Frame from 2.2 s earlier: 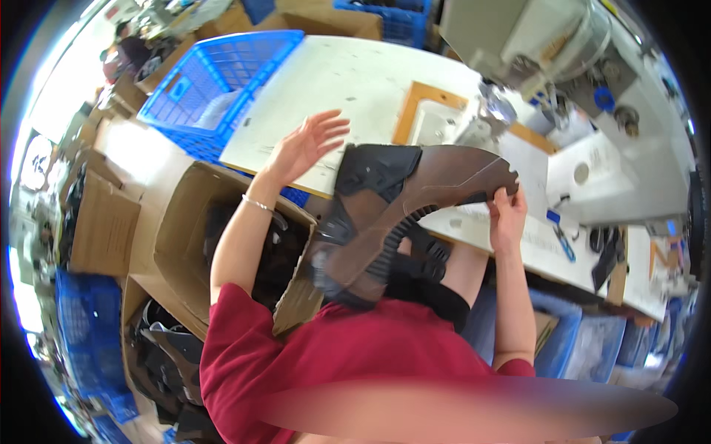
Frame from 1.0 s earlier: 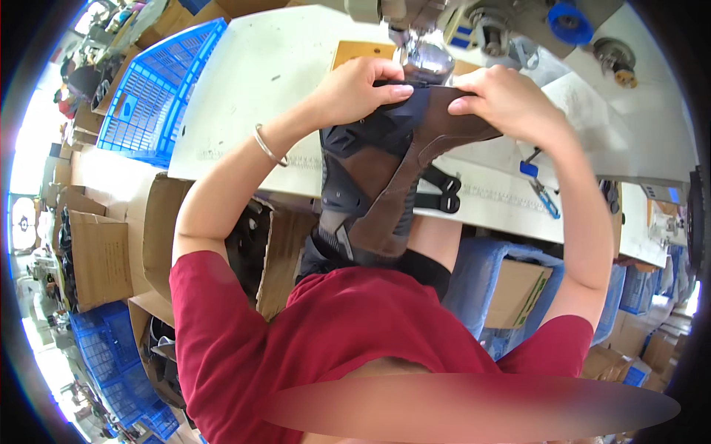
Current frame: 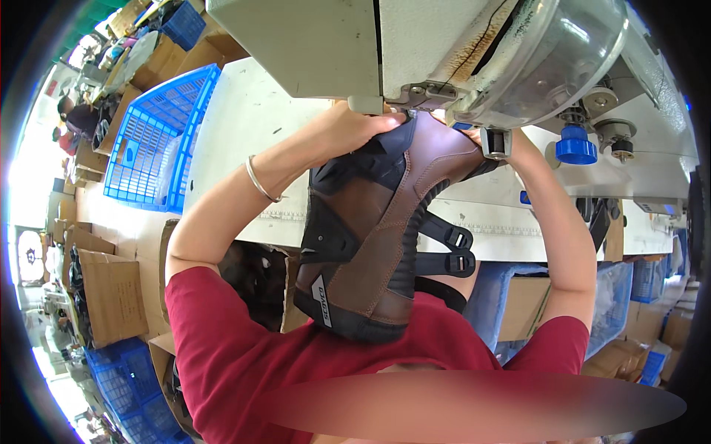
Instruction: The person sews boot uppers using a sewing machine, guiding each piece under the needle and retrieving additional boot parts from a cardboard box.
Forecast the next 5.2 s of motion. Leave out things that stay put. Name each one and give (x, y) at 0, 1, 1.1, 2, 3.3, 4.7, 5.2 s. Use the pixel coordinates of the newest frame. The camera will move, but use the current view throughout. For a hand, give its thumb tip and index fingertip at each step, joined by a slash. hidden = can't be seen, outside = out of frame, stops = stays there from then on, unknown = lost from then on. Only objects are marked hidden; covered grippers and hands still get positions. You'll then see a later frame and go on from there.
brown and black boot upper: (372, 216) (382, 219) (383, 219) (395, 212) (394, 202) (421, 191) (431, 187)
left hand: (397, 117)/(403, 110) (400, 121)/(405, 113) (401, 123)/(406, 116) (390, 123)/(392, 116) (399, 133)/(401, 117) (402, 118)/(405, 108) (402, 112)/(408, 106)
right hand: (455, 123)/(457, 114) (470, 113)/(469, 100) (470, 112)/(470, 99) (469, 272)/(483, 175) (428, 272)/(431, 238) (477, 234)/(480, 195) (490, 215)/(493, 184)

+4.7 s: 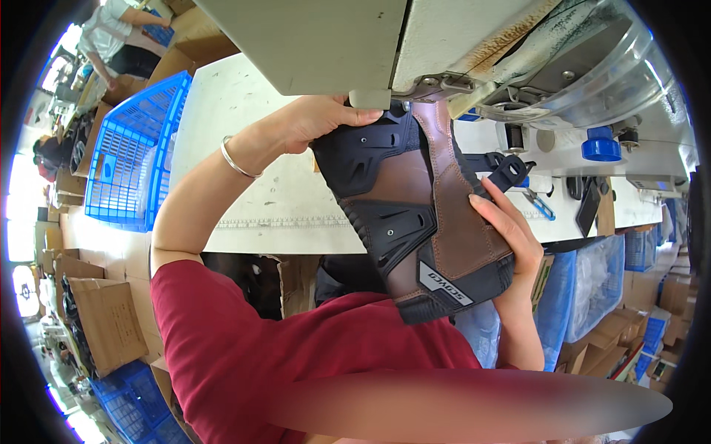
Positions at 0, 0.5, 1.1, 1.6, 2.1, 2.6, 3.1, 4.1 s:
brown and black boot upper: (411, 194) (421, 188) (428, 177) (433, 166) (439, 157) (441, 156) (442, 152) (439, 146)
left hand: (384, 114)/(385, 102) (383, 107)/(388, 100) (374, 98)/(376, 91) (376, 89)/(379, 87) (372, 88)/(380, 91) (368, 93)/(380, 88) (363, 102)/(379, 105) (366, 109)/(383, 113)
right hand: (475, 235)/(478, 195) (487, 214)/(489, 181) (490, 189)/(494, 158) (505, 172)/(505, 136) (514, 154)/(514, 114) (467, 244)/(484, 204) (502, 209)/(510, 189) (522, 177)/(524, 153)

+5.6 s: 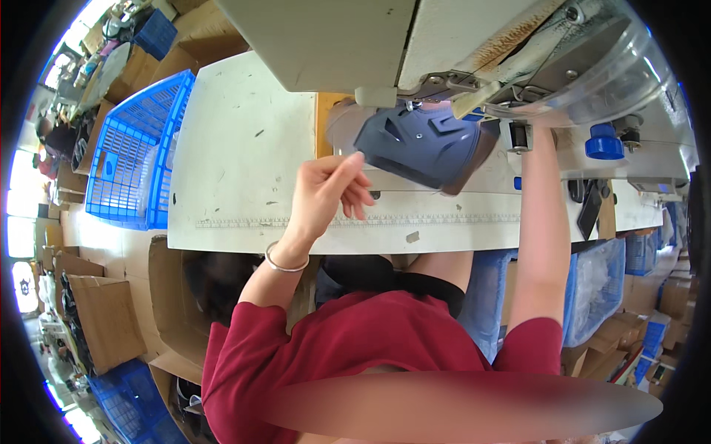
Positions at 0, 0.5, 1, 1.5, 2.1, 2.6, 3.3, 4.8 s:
brown and black boot upper: (422, 135) (413, 143) (403, 144) (377, 132) (369, 140) (370, 134) (386, 131) (398, 132)
left hand: (365, 160)/(372, 187) (375, 94)/(350, 74) (382, 99)/(348, 69) (349, 142)/(331, 114) (363, 168)/(390, 141) (361, 162)/(389, 136) (351, 141)/(371, 124) (384, 205)/(417, 190)
right hand: (525, 80)/(515, 74) (494, 154)/(492, 145) (411, 156)/(401, 167) (441, 137)/(437, 142) (465, 144)/(458, 155) (465, 143)/(456, 149) (452, 152)/(441, 164) (468, 133)/(441, 108)

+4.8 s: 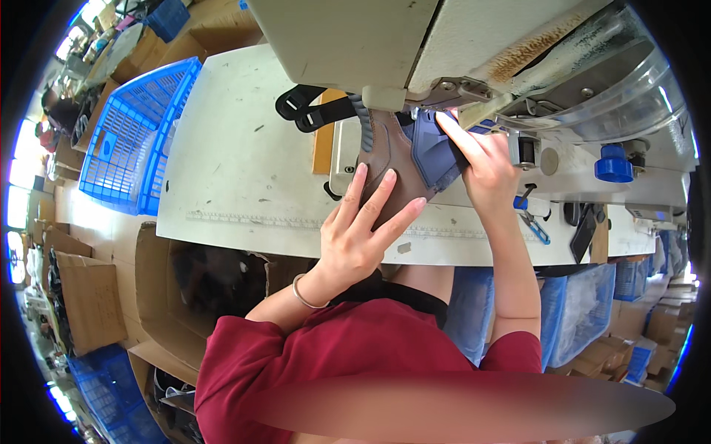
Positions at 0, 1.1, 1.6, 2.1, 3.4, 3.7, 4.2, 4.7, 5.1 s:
brown and black boot upper: (400, 139) (406, 134) (410, 132) (408, 129) (404, 120) (306, 103) (255, 151) (266, 155) (324, 154)
left hand: (379, 212)/(414, 199) (373, 190)/(420, 171) (360, 172)/(403, 156) (347, 158)/(392, 147) (356, 133)/(392, 124) (319, 204)/(335, 179) (354, 251)/(358, 231) (352, 271)/(359, 252) (308, 196)/(335, 168)
right hand: (471, 147)/(446, 119) (461, 144)/(467, 126) (464, 144)/(467, 130) (470, 151)/(470, 131) (420, 179)/(414, 160) (342, 137)/(330, 132) (341, 177)/(335, 158) (353, 180)/(345, 164) (404, 173)/(388, 166)

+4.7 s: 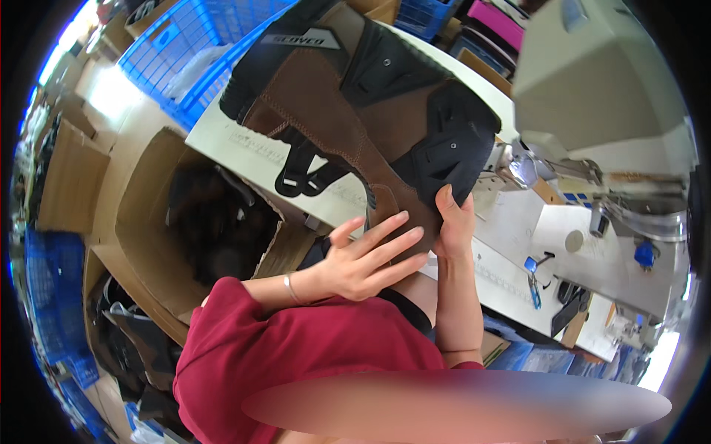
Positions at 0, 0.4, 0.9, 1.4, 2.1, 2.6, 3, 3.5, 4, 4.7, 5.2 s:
brown and black boot upper: (372, 120) (429, 148) (426, 155) (424, 157) (427, 155) (450, 139) (456, 141) (454, 141) (347, 137) (395, 218) (410, 169)
left hand: (404, 263)/(423, 248) (404, 178)/(446, 166) (405, 187)/(437, 176) (410, 200)/(440, 191) (408, 182)/(443, 176) (415, 133)/(453, 137) (419, 104)/(459, 105) (422, 104)/(463, 103) (298, 137)/(321, 111) (439, 84)/(444, 78) (387, 193)/(418, 177)
right hand: (446, 183)/(438, 166) (482, 198)/(467, 186) (472, 210)/(457, 197) (472, 212)/(457, 201) (450, 258)/(439, 260) (471, 227)/(454, 237) (495, 188)/(477, 197) (488, 217)/(478, 207) (389, 203)/(398, 192) (454, 209)/(441, 218) (483, 193)/(469, 185)

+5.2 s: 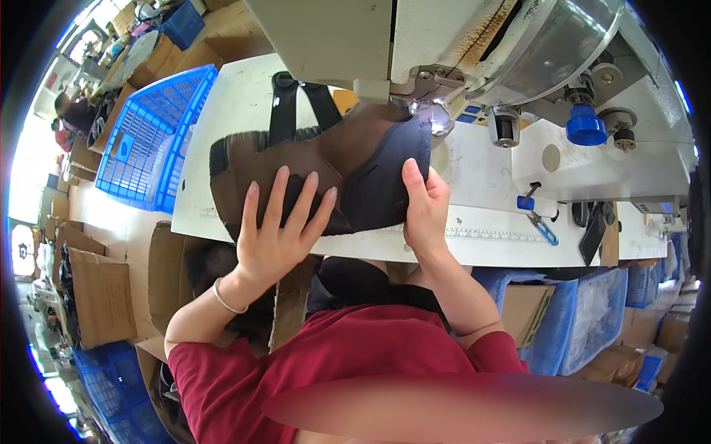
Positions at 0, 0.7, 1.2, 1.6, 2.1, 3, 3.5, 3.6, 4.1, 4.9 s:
brown and black boot upper: (328, 178) (334, 165) (339, 163) (337, 137) (342, 111) (279, 116) (162, 415) (199, 410) stops
left hand: (312, 209)/(327, 183) (302, 201)/(326, 178) (310, 206)/(328, 187) (301, 173)/(331, 146) (311, 136)/(331, 99) (255, 172)/(247, 136) (170, 419)/(157, 426) (204, 424)/(197, 430) (211, 393)/(197, 394) (251, 304)/(240, 298)
right hand: (409, 163)/(394, 162) (401, 181)/(392, 179) (404, 204)/(397, 192) (407, 164)/(399, 150) (428, 202)/(422, 195) (468, 104)/(449, 96) (458, 99)/(445, 91) (456, 98)/(443, 91) (465, 88)/(453, 78) (238, 245)/(212, 228)

